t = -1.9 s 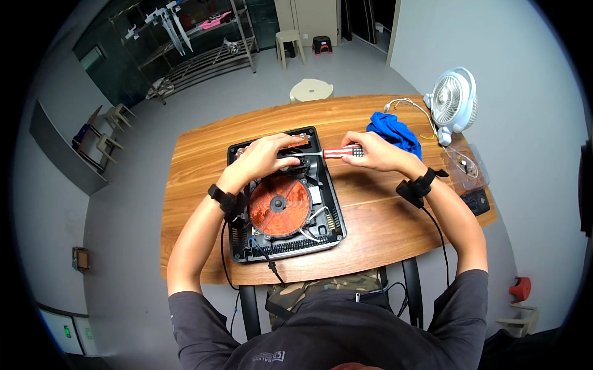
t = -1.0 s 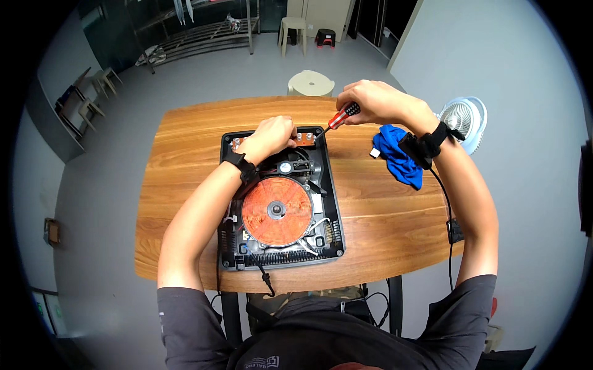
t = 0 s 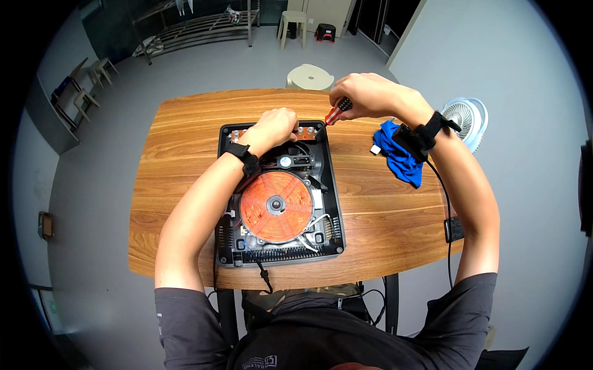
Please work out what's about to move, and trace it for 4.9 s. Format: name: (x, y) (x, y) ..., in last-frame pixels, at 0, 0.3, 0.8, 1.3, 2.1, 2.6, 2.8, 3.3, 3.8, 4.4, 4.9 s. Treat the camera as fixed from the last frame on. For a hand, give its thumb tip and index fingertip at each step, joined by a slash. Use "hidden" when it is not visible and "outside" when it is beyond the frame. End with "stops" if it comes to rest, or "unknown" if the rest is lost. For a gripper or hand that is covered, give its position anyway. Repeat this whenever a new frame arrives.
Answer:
right hand: (342, 119)/(342, 104) (322, 113)/(330, 88) (310, 102)/(326, 91) (315, 92)/(327, 84) (314, 97)/(319, 82) (311, 93)/(320, 77) (315, 92)/(324, 77) (314, 99)/(321, 82) (316, 100)/(323, 92) (321, 96)/(326, 89) (317, 104)/(324, 90)

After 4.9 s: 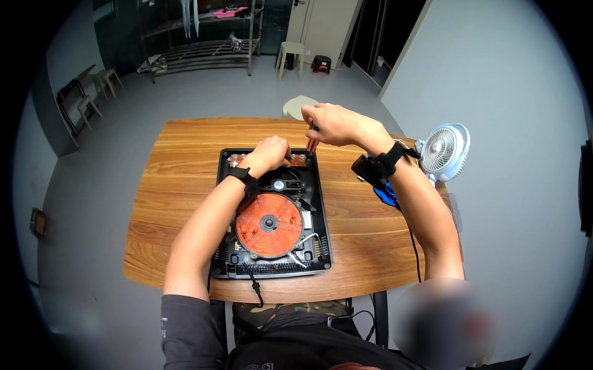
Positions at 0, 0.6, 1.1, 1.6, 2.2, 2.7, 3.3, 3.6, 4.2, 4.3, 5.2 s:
left hand: (286, 166)/(286, 157) (286, 166)/(286, 156) (286, 166)/(286, 156) (286, 166)/(286, 156) (286, 166)/(286, 156) (284, 165)/(285, 156) (283, 167)/(284, 155) (283, 163)/(284, 148) (197, 186)/(197, 179) (202, 188)/(201, 182) (205, 176)/(203, 174)
right hand: (308, 133)/(314, 121) (311, 132)/(318, 122) (312, 137)/(323, 124) (311, 138)/(319, 127) (310, 135)/(319, 128) (306, 135)/(315, 131) (310, 135)/(324, 132) (312, 135)/(323, 134) (312, 135)/(320, 136) (314, 134)/(322, 135) (312, 134)/(316, 135)

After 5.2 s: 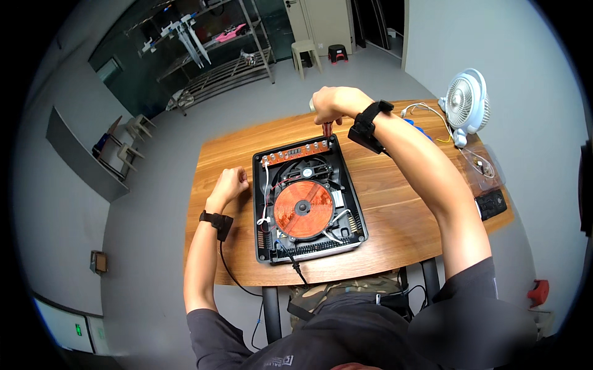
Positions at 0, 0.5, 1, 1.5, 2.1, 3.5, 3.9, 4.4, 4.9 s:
screwdriver with stars-and-stripes handle: (327, 129) (330, 127) (330, 127) (329, 124) (301, 124) (300, 121) (302, 121) (305, 122) (311, 122)
left hand: (246, 181)/(244, 180) (267, 168)/(268, 164) (273, 165)/(276, 161) (276, 165)/(279, 161) (273, 151)/(273, 149) (267, 145)/(270, 142) (268, 144)/(272, 143) (273, 146)/(276, 145) (279, 153)/(280, 143)
right hand: (324, 120)/(331, 120) (327, 121)/(334, 117) (326, 120)/(334, 117) (322, 120)/(332, 113) (304, 123)/(314, 113) (310, 117)/(313, 110) (313, 116)/(316, 111) (316, 119)/(317, 110) (323, 120)/(321, 109)

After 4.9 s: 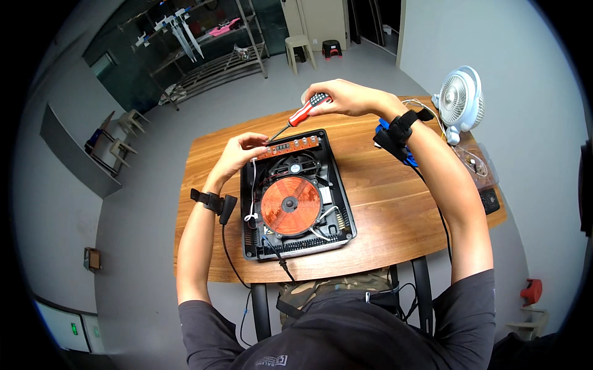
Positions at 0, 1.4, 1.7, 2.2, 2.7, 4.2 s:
screwdriver with stars-and-stripes handle: (298, 117) (306, 121) (324, 105) (326, 110) (321, 112) (315, 114)
left hand: (266, 149)/(268, 138) (277, 153)/(276, 145) (277, 155)/(280, 144) (287, 154)/(290, 144) stops
right hand: (310, 115)/(309, 104) (314, 117)/(319, 107) (329, 104)/(332, 93) (331, 105)/(328, 96) (324, 108)/(321, 98) (302, 99)/(310, 102)

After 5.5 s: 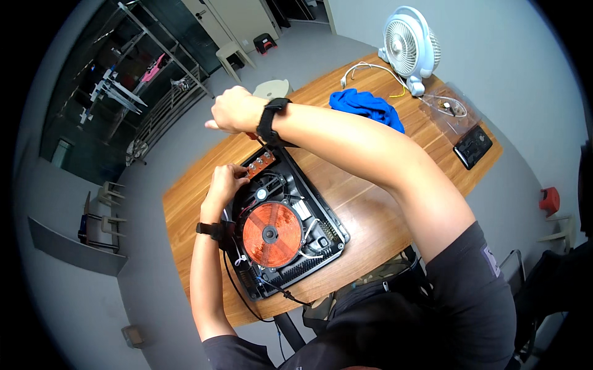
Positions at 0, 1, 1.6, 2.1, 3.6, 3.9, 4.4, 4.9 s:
right hand: (210, 131)/(226, 119) (243, 127)/(234, 122) (242, 128)/(241, 116) (245, 131)/(253, 121) (238, 128)/(252, 113) (242, 133)/(247, 122) (247, 128)/(254, 119) (250, 125)/(261, 119)

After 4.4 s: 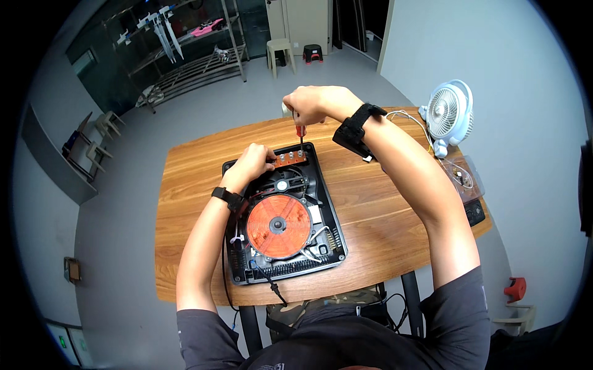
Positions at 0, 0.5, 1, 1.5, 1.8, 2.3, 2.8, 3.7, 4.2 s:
white ribbon cable with connector: (235, 225) (235, 225) (235, 225) (235, 225) (235, 225) (235, 225) (230, 216) (231, 213) (234, 209)
left hand: (271, 168)/(273, 157) (261, 167)/(263, 156) (231, 178)/(239, 166) (234, 179)/(238, 164) (233, 180)/(239, 164) (226, 180)/(232, 165) (236, 236)/(234, 229) (249, 233)/(245, 233) (250, 231)/(246, 232)

